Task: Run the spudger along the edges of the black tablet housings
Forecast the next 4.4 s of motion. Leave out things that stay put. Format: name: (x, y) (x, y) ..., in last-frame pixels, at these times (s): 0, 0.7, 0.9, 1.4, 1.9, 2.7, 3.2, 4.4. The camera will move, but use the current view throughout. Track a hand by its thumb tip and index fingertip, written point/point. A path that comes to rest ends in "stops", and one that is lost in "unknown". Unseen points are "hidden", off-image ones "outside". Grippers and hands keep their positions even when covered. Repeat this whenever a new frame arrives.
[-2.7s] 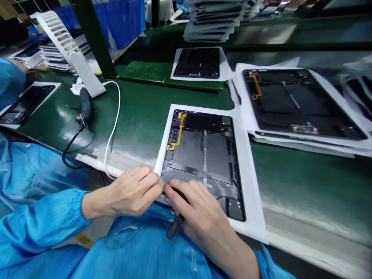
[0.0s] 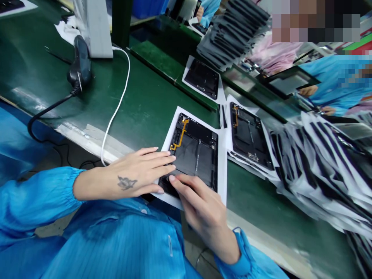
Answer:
black spudger: hidden hidden hidden hidden (210, 254) (226, 239) (205, 203) (223, 232)
left hand: (162, 188)/(175, 169) (165, 188)/(174, 170) (164, 188)/(175, 169) (158, 184)/(172, 163) (151, 184)/(162, 180) (159, 192)/(171, 183) (160, 193)/(172, 183) (172, 191)/(176, 185)
right hand: (181, 188)/(168, 179) (169, 192)/(164, 192) (170, 192)/(164, 192) (195, 195)/(187, 180) (184, 214)/(178, 205) (196, 207)/(190, 200) (182, 188)/(173, 188) (196, 205)/(190, 203)

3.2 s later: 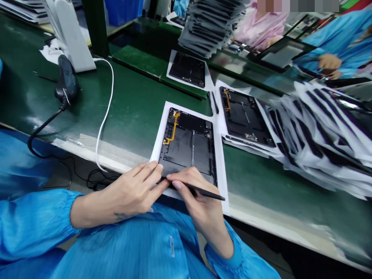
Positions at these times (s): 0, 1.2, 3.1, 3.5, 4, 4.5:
black spudger: (199, 190) (220, 215) (237, 160) hidden hidden hidden
black tablet housing on white sheet: (189, 150) (189, 150) hidden (189, 65) stops
black tablet housing on white sheet: (246, 116) (246, 116) (246, 116) (246, 116) (248, 113) (251, 106)
left hand: (157, 187)/(168, 176) (167, 184)/(172, 178) unknown
right hand: (176, 179)/(168, 181) (193, 193)/(185, 192) (245, 149)/(233, 137) (246, 136)/(238, 137) (240, 130)/(234, 132) (262, 127)/(255, 127)

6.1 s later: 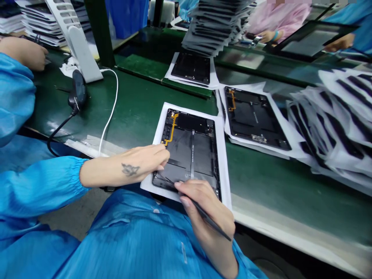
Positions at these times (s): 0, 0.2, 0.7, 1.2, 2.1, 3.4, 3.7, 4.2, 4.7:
black spudger: (202, 212) (186, 220) (179, 215) (181, 220) (161, 195) (163, 204) (159, 204) (175, 197) (177, 191)
right hand: (182, 195)/(174, 189) (172, 195)/(163, 188) (170, 194)/(163, 181) (173, 195)/(165, 184) (166, 178)/(159, 184) (165, 183)/(156, 175) (159, 184)/(154, 174) (161, 202)/(163, 171) (183, 186)/(160, 174)

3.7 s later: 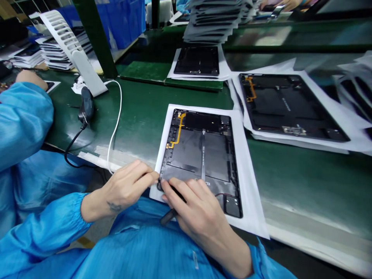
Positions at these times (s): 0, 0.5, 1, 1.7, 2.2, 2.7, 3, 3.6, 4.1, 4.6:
black spudger: (169, 216) (184, 209) (187, 201) (191, 192) (187, 191) (206, 201) (222, 210) (279, 240) (198, 249) (218, 208)
left hand: (153, 181)/(158, 178) (154, 194)/(160, 181) (163, 188)/(175, 164) (167, 192)/(178, 165) (168, 192)/(178, 166) (169, 192)/(178, 168) (166, 192)/(175, 166) (144, 184)/(156, 177) (153, 188)/(165, 183) (158, 196)/(172, 186)
right hand: (167, 193)/(162, 182) (168, 215)/(170, 179) (194, 196)/(166, 183) (189, 190)/(167, 182) (184, 190)/(165, 182) (171, 190)/(170, 188) (169, 190)/(169, 188) (245, 211)/(210, 186) (182, 208)/(172, 200) (192, 195)/(180, 192)

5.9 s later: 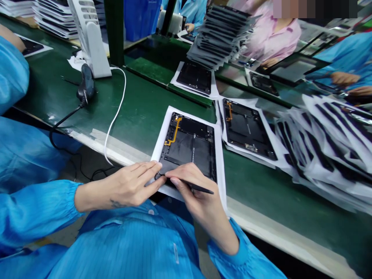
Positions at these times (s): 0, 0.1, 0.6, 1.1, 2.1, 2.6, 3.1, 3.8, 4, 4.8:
black spudger: (193, 186) (191, 183) (216, 200) (210, 216) (229, 216) (258, 173) (235, 159) hidden hidden hidden
black tablet housing on white sheet: (189, 155) (189, 155) (189, 155) (189, 155) (191, 156) (202, 90) (202, 69) (208, 70) stops
left hand: (153, 184)/(163, 176) (153, 183)/(160, 177) (153, 179)/(158, 178) (171, 183)/(175, 178) (174, 136)/(161, 119) (213, 58)/(210, 56) (217, 43)/(211, 36) (224, 141)/(223, 139) (234, 135)/(226, 134) (249, 135)/(234, 139)
right hand: (172, 176)/(164, 179) (173, 177)/(164, 178) (194, 188)/(185, 187) (190, 196)/(180, 190) (200, 194)/(192, 190) (239, 163)/(221, 160) (238, 151)/(227, 143) (254, 148)/(245, 148) (259, 146)/(252, 144) (252, 137)/(250, 139)

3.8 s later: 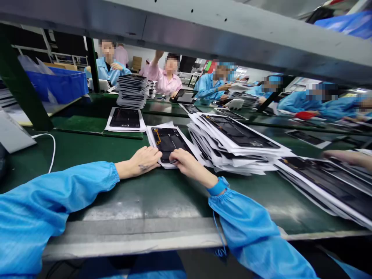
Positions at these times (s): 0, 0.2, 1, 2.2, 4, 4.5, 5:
black spudger: hidden hidden hidden hidden (215, 231) (206, 236) hidden
black tablet housing on white sheet: (173, 143) (172, 142) (173, 141) (171, 141) (129, 199) (131, 193) (134, 187)
left hand: (158, 164)/(157, 163) (161, 158)/(158, 158) (168, 155)/(162, 161) (171, 134)/(170, 136) (99, 206)/(99, 210) unknown
right hand: (178, 162)/(172, 164) (179, 160)/(174, 160) (172, 155)/(172, 157) (178, 152)/(176, 157) (195, 218)/(187, 212) (191, 227)/(179, 217) (246, 189)/(242, 186)

